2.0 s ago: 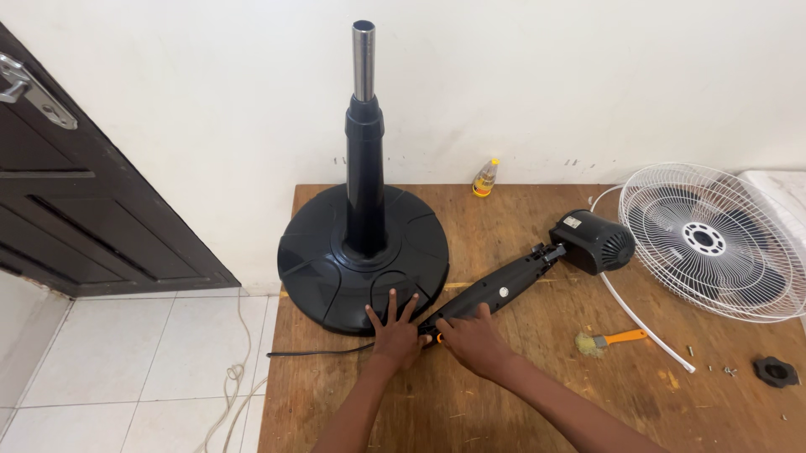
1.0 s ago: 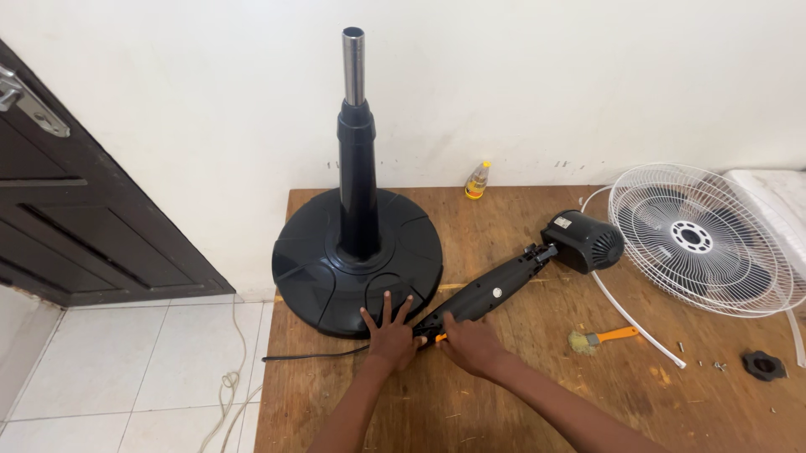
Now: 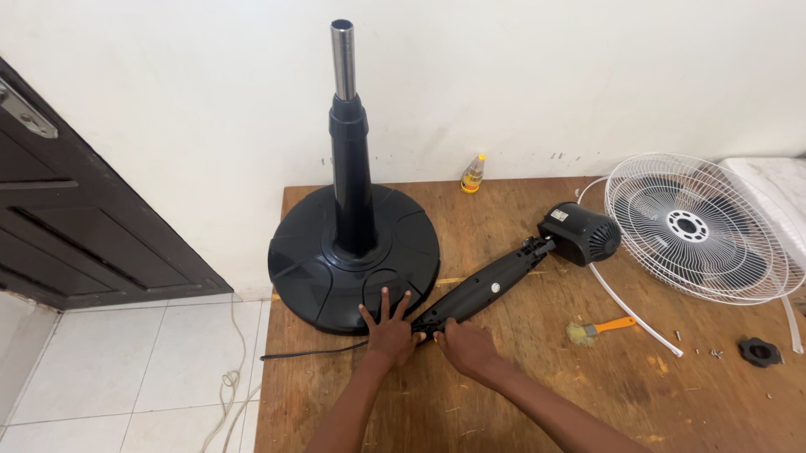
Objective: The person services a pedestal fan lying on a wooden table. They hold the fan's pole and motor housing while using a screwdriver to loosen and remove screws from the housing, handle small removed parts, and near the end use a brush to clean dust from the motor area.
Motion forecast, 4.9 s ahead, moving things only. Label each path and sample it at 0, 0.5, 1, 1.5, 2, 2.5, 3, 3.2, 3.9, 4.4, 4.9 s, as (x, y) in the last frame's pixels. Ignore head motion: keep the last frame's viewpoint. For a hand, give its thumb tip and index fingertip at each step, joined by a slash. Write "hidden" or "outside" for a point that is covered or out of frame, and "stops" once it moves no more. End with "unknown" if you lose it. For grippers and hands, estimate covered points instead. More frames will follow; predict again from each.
black fan motor and neck housing: (510, 268) (509, 268) (509, 270) (513, 269) (507, 282) (529, 278) (529, 278) (529, 278) (529, 278) (525, 275) (509, 281)
orange and black screwdriver: (438, 336) (440, 343) (439, 344) (509, 352) (513, 359) stops
left hand: (423, 339)/(400, 352) (424, 341)/(402, 353) (421, 341)/(397, 353) (415, 343)/(393, 352) (393, 351)/(381, 347) (454, 270)/(442, 258) (586, 327)/(589, 327) (602, 346)/(599, 340) (575, 336)/(573, 329) (433, 336)/(421, 317) (405, 360)/(404, 331)
right hand: (438, 338)/(454, 337) (451, 353)/(452, 344) (434, 340)/(449, 353) (501, 361)/(503, 352) (515, 347)/(521, 330) (618, 294)/(616, 288) (677, 363)/(672, 358) (648, 358)/(646, 352) (600, 330)/(592, 329) (539, 303)/(541, 299) (569, 272)/(574, 273)

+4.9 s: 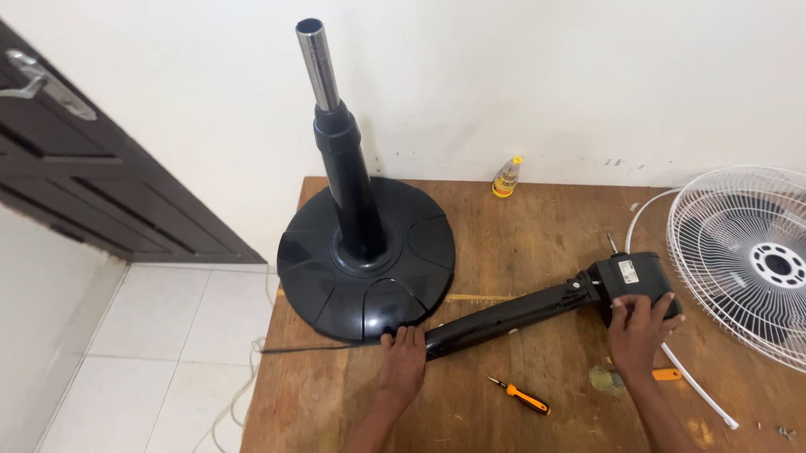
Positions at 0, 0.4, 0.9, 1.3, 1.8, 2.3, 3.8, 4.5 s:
orange and black screwdriver: (521, 395) (521, 395) (521, 395) (521, 395) (521, 395) (521, 395) (459, 363) (449, 365)
left hand: (417, 363)/(420, 333) (425, 372)/(423, 358) (418, 388)/(418, 368) (425, 375)/(419, 337) (426, 363)/(418, 333) (431, 359)/(424, 329) (436, 356)/(425, 330) (436, 356)/(425, 327)
right hand: (614, 297)/(621, 298) (607, 247)/(615, 241) (590, 236)/(595, 233) (580, 236)/(583, 232) (475, 320)/(470, 315) (433, 341)/(436, 335) (461, 361)/(471, 350) (452, 364)/(463, 361)

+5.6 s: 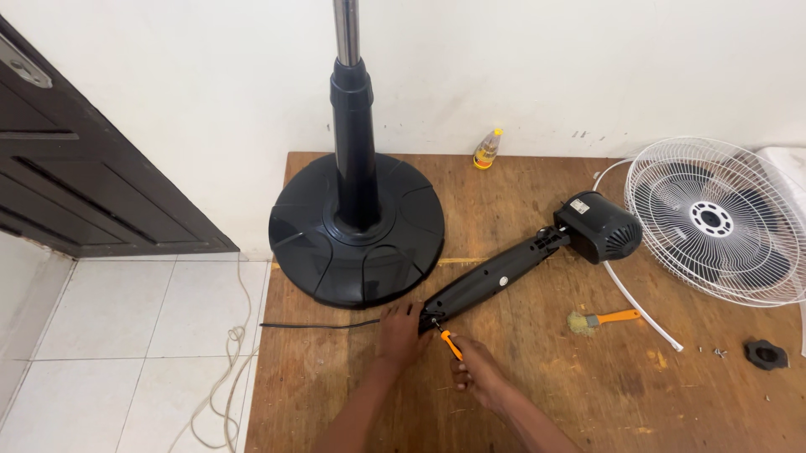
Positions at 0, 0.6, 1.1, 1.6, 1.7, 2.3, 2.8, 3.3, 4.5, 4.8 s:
orange and black screwdriver: (451, 344) (456, 348) (458, 360) (460, 360) (460, 358) (462, 353) (460, 354) (469, 339) (464, 329) (462, 330)
right hand: (454, 336)/(457, 350) (457, 339)/(451, 357) (464, 355)/(446, 367) (468, 348)/(451, 358) (469, 352)/(462, 352) (461, 353)/(459, 352) (462, 349)/(457, 357) (449, 335)/(452, 339) (445, 325)/(446, 337) (445, 326)/(446, 335)

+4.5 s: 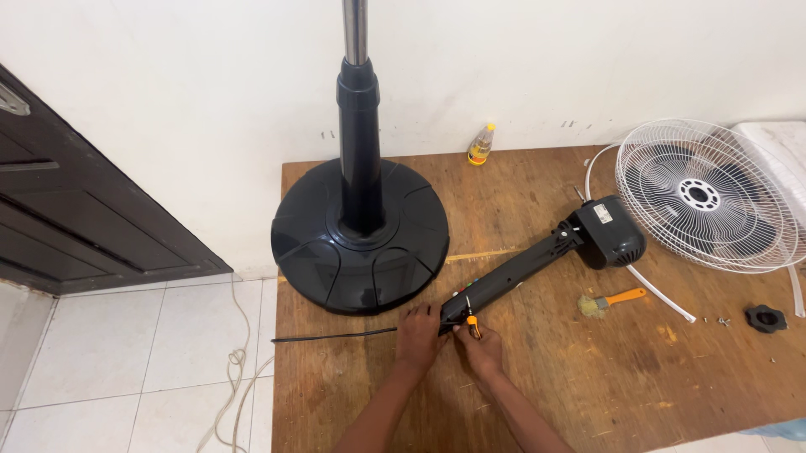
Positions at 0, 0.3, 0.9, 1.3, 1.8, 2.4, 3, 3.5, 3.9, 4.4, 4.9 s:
black fan motor and neck housing: (526, 263) (526, 264) (521, 257) (518, 255) (518, 258) (535, 228) (526, 240) (505, 259) stops
orange and black screwdriver: (474, 325) (472, 325) (496, 326) (488, 280) (463, 261) (503, 230) (475, 235) (446, 270) (446, 272) (623, 178) (619, 192)
small silver screw: hidden hidden (479, 326) (476, 281) (481, 259) (487, 227) (461, 237) hidden hidden hidden hidden
left hand: (445, 337)/(437, 315) (446, 337)/(438, 314) (445, 324)/(433, 315) (439, 324)/(426, 316) (438, 330)/(422, 319) (471, 289)/(448, 253) (457, 308)/(435, 282) (428, 348)/(414, 321) (436, 357)/(415, 321) (435, 350)/(423, 330) (436, 355)/(420, 330)
right hand: (453, 323)/(455, 335) (453, 324)/(455, 333) (486, 328)/(483, 331) (482, 287)/(487, 279) (463, 271)/(465, 260) (497, 232)/(495, 230) (468, 240)/(468, 243) (442, 274)/(451, 272) (441, 277)/(447, 276) (616, 170)/(619, 175) (608, 175)/(599, 177)

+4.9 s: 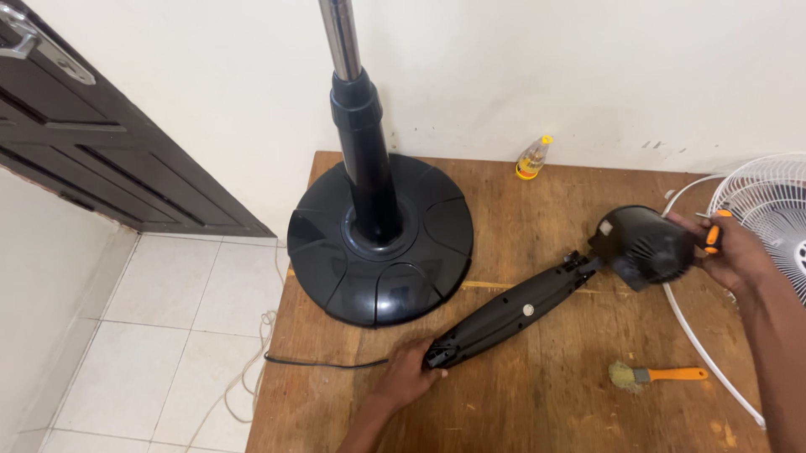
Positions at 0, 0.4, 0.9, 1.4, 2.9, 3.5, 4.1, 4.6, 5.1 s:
orange and black screwdriver: (713, 235) (695, 221) (688, 223) (672, 207) (474, 338) (453, 334) (464, 331) (488, 345) (483, 349)
left hand: (445, 374)/(436, 342) (449, 374)/(440, 337) (452, 374)/(445, 344) (453, 371)/(442, 327) (446, 369)/(437, 345) (445, 356)/(437, 339) (460, 345)/(445, 323) stops
right hand: (702, 211)/(688, 211) (692, 201)/(678, 204) (685, 196)/(676, 196) (653, 203)/(649, 199) (468, 346)/(474, 354) (450, 344)/(457, 338) (454, 339)/(466, 334) (489, 356)/(488, 343) (486, 362)/(479, 340)

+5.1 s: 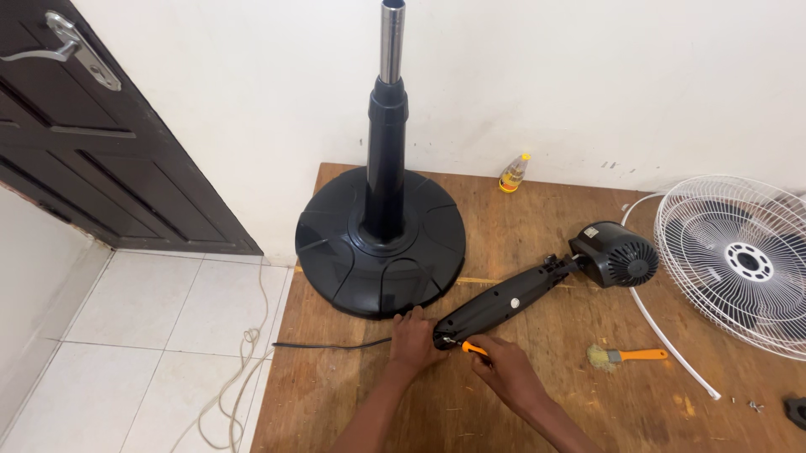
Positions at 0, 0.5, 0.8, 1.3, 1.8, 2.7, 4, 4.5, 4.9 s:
left hand: (449, 355)/(436, 323) (448, 356)/(436, 328) (447, 354)/(435, 328) (446, 354)/(435, 326) (445, 353)/(434, 326) (437, 354)/(430, 328) (437, 360)/(433, 343) stops
right hand: (476, 359)/(468, 340) (474, 357)/(467, 341) (471, 356)/(480, 344) (468, 344)/(474, 348) (475, 364)/(473, 356) (474, 362)/(480, 337) (477, 368)/(487, 351) (479, 356)/(489, 358) (477, 365)/(483, 357)

